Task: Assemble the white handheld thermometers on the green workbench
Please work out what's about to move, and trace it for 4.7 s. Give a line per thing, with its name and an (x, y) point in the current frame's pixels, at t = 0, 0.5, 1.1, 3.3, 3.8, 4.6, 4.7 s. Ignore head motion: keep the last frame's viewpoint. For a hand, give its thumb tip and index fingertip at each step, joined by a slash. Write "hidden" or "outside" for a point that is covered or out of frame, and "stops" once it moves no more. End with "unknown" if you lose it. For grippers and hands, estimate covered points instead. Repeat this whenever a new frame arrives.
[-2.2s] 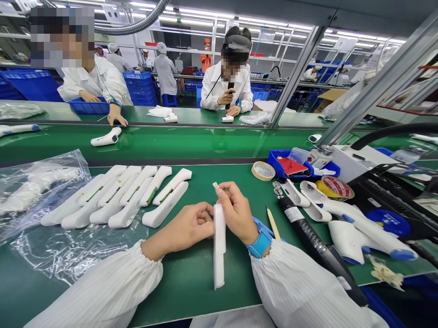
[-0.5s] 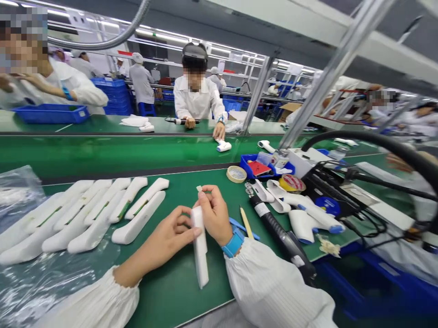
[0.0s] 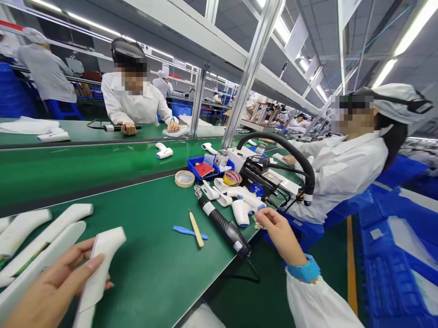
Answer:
white thermometer body with display: hidden hidden (87, 249) hidden hidden (101, 264) (85, 268)
small piece of masking tape: (256, 217) (262, 224) hidden hidden hidden hidden hidden
right hand: (254, 213)/(256, 218) (264, 224)/(270, 226) (74, 264)/(75, 240) (266, 221)/(264, 222) (264, 226)/(261, 218) (166, 248)/(165, 218) (80, 287)/(85, 244)

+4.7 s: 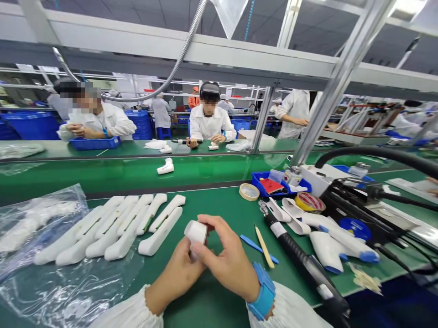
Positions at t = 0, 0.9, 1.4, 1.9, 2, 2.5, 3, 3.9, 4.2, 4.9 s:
white thermometer body with display: (196, 236) (193, 234) (197, 233) (197, 231) (195, 232) (189, 238) (187, 239) (193, 238) (198, 238) (203, 241)
flat white faceplate with round hole: hidden (203, 231) (208, 233) (207, 234) (205, 235) (202, 243) (199, 251) hidden hidden (214, 248)
left hand: (213, 248)/(207, 244) (213, 249)/(199, 255) (214, 247)/(202, 256) (214, 246)/(206, 253) (214, 247)/(205, 253) (202, 232)/(201, 233) (200, 229)/(197, 234) (210, 235)/(203, 236) (214, 234)/(205, 233) (213, 238)/(219, 238)
right hand: (198, 246)/(201, 220) (189, 247)/(204, 225) (193, 246)/(210, 229) (197, 239)/(208, 231) (196, 241)/(206, 234) (194, 249)/(199, 246) (195, 253)/(200, 248) (196, 260)/(203, 245) (199, 259)/(208, 240) (205, 260)/(210, 239)

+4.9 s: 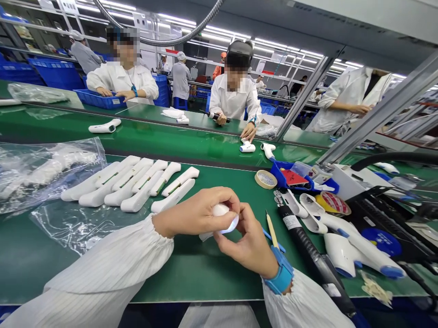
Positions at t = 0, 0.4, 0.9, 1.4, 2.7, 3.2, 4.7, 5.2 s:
white thermometer body with display: (219, 215) (218, 214) (218, 214) (219, 216) (200, 214) (188, 237) (183, 250) (183, 253)
flat white faceplate with round hole: (231, 225) (231, 224) (233, 225) (235, 226) (238, 221) (226, 207) stops
left hand: (231, 215)/(238, 216) (231, 214)/(239, 215) (229, 216)/(238, 217) (231, 219)/(237, 219) (211, 187)/(206, 187) (195, 177)/(198, 187) (203, 187)/(206, 204) (204, 188)/(207, 204)
right hand: (217, 233)/(226, 215) (219, 231)/(224, 214) (220, 230)/(225, 215) (223, 231)/(226, 216) (230, 218)/(227, 202) (215, 202)/(210, 196) (197, 212)/(193, 206) (197, 214)/(195, 208)

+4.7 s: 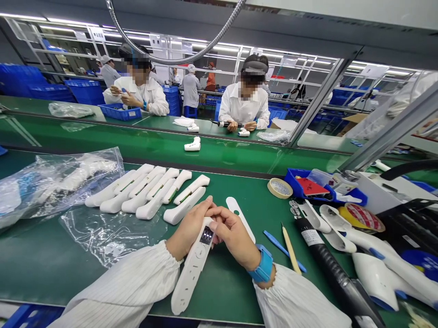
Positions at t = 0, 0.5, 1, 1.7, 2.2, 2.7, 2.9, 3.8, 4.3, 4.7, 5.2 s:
white thermometer body with display: (195, 262) (195, 265) (195, 262) (194, 260) (195, 262) (194, 264) (194, 262) (199, 240) (210, 221) (212, 221) (207, 210)
left hand: (214, 197)/(218, 215) (215, 197)/(218, 215) (213, 196)/(216, 213) (213, 195)/(216, 212) (213, 197)/(216, 213) (215, 199)/(215, 215) (213, 196)/(216, 211) (199, 188)/(207, 194) (208, 206)/(216, 204) (207, 211)/(215, 208) (208, 193)/(212, 198)
right hand: (209, 223)/(205, 216) (209, 224)/(207, 218) (207, 224)/(207, 218) (208, 222)/(206, 217) (209, 224)/(207, 218) (208, 225)/(208, 223) (209, 223)/(206, 219) (212, 219)/(211, 219) (216, 224)/(213, 227) (214, 226)/(216, 230) (216, 209)/(215, 212)

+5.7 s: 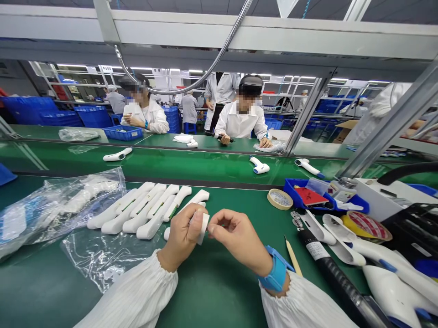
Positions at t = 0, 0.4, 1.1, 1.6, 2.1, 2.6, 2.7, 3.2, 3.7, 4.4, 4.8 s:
white thermometer body with display: (203, 228) (203, 227) (205, 228) (204, 230) (204, 229) (205, 233) (205, 232) (203, 231) (199, 230) (196, 228) (183, 224)
left hand: (201, 211)/(206, 220) (200, 210)/(205, 220) (201, 213)/(206, 221) (201, 216)/(206, 225) (203, 215)/(208, 224) (203, 219)/(208, 228) (202, 218)/(208, 227) (201, 214)/(206, 226) (198, 212)/(204, 224) (199, 210)/(201, 220) (169, 192)/(173, 203)
right hand: (211, 227)/(211, 230) (210, 228)/(208, 233) (211, 226)/(212, 231) (209, 231)/(211, 235) (211, 232)/(213, 240) (213, 230)/(217, 240) (213, 231)/(217, 239) (208, 232)/(210, 239) (204, 223)/(203, 242) (196, 223)/(197, 239) (191, 242)/(192, 266)

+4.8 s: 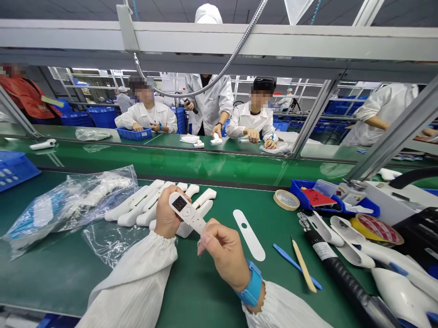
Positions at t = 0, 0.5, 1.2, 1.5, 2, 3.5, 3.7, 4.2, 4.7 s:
white thermometer body with display: (192, 217) (198, 224) (205, 231) (211, 240) (212, 244) stops
left hand: (179, 187)/(183, 197) (188, 192)/(187, 202) (197, 196)/(197, 204) (205, 201)/(205, 209) (208, 203)/(209, 214) (210, 207)/(209, 218) stops
right hand: (201, 232)/(202, 253) (219, 224)/(214, 233) (225, 226)/(220, 221) (229, 215)/(234, 230) (223, 210)/(224, 218) (217, 223)/(210, 220) (218, 223)/(211, 222) stops

